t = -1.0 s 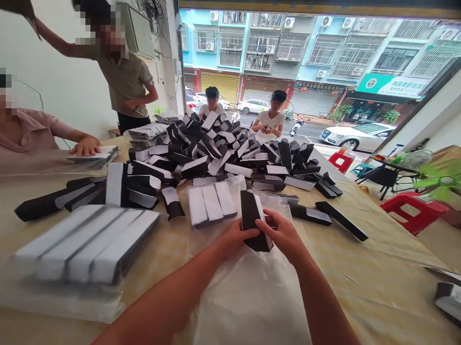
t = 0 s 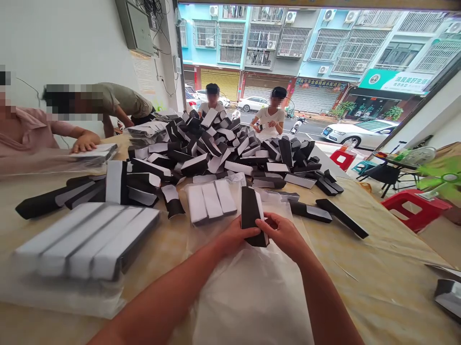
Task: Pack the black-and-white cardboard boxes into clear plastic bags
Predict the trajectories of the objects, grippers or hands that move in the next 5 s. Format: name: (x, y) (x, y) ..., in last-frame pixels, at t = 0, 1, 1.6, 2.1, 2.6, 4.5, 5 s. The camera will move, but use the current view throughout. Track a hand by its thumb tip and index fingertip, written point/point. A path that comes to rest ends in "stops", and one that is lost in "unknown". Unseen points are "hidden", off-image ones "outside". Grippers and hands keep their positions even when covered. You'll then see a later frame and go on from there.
black-and-white cardboard box stack: (254, 217) (250, 213) (269, 214) (278, 217) (280, 216) (233, 193) (234, 192)
left hand: (261, 230)/(262, 218) (247, 212)/(263, 221) (259, 222)/(266, 220) (267, 299)/(264, 261) (244, 248)/(243, 251) (275, 246)/(273, 252) (273, 259)/(272, 264)
right hand: (256, 220)/(255, 219) (251, 235)/(253, 204) (276, 232)/(271, 205) (277, 236)/(278, 210) (284, 231)/(281, 208) (259, 233)/(254, 235) unknown

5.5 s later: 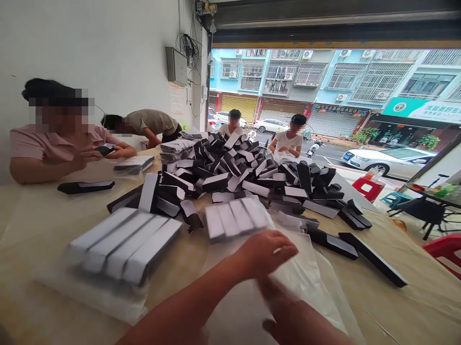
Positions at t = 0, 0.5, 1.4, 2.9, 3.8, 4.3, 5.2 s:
black-and-white cardboard box stack: (256, 213) (257, 213) (269, 220) (291, 226) stops
clear plastic bag of boxes: (241, 235) (243, 240) (248, 243) (256, 245) (259, 245) (263, 245) (265, 245)
left hand: (298, 258)/(295, 256) (282, 291)/(289, 262) (273, 258)/(267, 237) (233, 232)/(225, 221) (233, 238)/(234, 227) (236, 249)/(237, 223) (235, 248)/(239, 225)

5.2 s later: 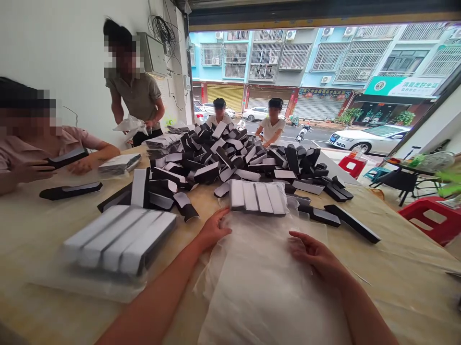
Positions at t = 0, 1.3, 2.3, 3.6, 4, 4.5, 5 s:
left hand: (230, 231)/(232, 210) (236, 271)/(240, 252) (235, 230)/(232, 239) (234, 242)/(227, 239) (226, 246)/(228, 248) (230, 248)/(232, 246) (231, 250)/(231, 245)
right hand: (294, 251)/(289, 232) (309, 257)/(303, 245) (325, 278)/(299, 245) (310, 246)/(314, 245) (304, 252)/(308, 251) (306, 261)/(299, 252) (301, 260)/(299, 259)

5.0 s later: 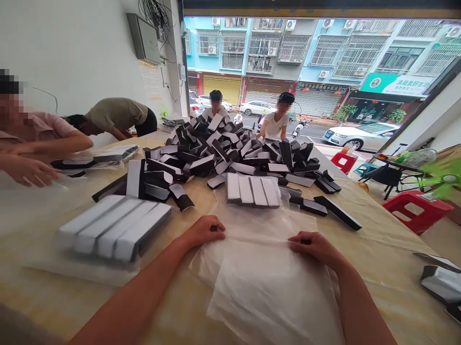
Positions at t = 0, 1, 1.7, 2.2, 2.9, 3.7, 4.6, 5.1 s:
left hand: (225, 237)/(224, 233) (223, 227)/(221, 230) (222, 223)/(221, 226) (227, 228)/(233, 230) (221, 235)/(231, 230) (230, 237)/(233, 229) (223, 227)/(226, 230) (223, 224)/(224, 228)
right hand: (289, 245)/(288, 245) (286, 238)/(296, 248) (285, 238)/(297, 245) (288, 238)/(289, 234) (300, 248)/(275, 235) (269, 254)/(272, 234) (284, 244)/(278, 239) (285, 239)/(281, 241)

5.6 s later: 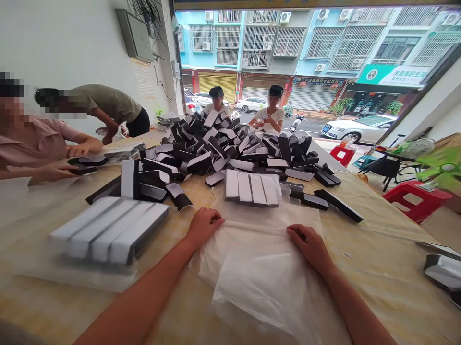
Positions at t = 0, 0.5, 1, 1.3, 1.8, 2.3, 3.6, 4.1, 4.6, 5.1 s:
left hand: (223, 220)/(221, 222) (221, 219)/(222, 219) (231, 235)/(245, 227) (226, 238)/(243, 229) (228, 226)/(230, 226) (227, 222)/(229, 225) (219, 218)/(224, 219) (220, 223)/(231, 226) (246, 243)/(244, 224) (237, 231)/(235, 224)
right hand: (288, 228)/(288, 231) (289, 230)/(286, 234) (289, 242)/(261, 231) (292, 243)/(269, 234) (285, 237)/(279, 233) (285, 234)/(279, 230) (286, 230)/(280, 232) (285, 234)/(277, 233) (272, 239)/(266, 225) (279, 237)/(269, 230)

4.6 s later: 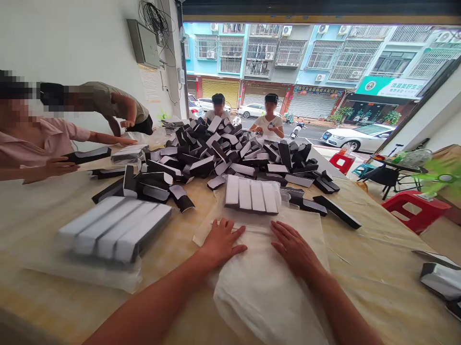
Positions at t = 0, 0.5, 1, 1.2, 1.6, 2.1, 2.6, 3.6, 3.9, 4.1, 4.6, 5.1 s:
left hand: (246, 246)/(244, 227) (237, 233)/(235, 227) (225, 226)/(229, 227) (223, 224)/(228, 227) (223, 223)/(228, 226) (224, 222)/(227, 224) (223, 222)/(224, 223) (227, 225)/(228, 226) (226, 223)/(228, 226) (226, 221)/(227, 224) (224, 218)/(224, 222) (223, 217)/(220, 219)
right hand: (271, 243)/(265, 229) (278, 241)/(269, 234) (282, 237)/(275, 233) (282, 237)/(275, 233) (282, 236)/(278, 237) (285, 233)/(282, 237) (285, 235)/(284, 237) (281, 236)/(274, 234) (283, 235)/(276, 236) (283, 234)/(278, 234) (285, 231)/(286, 226) (283, 232)/(286, 235)

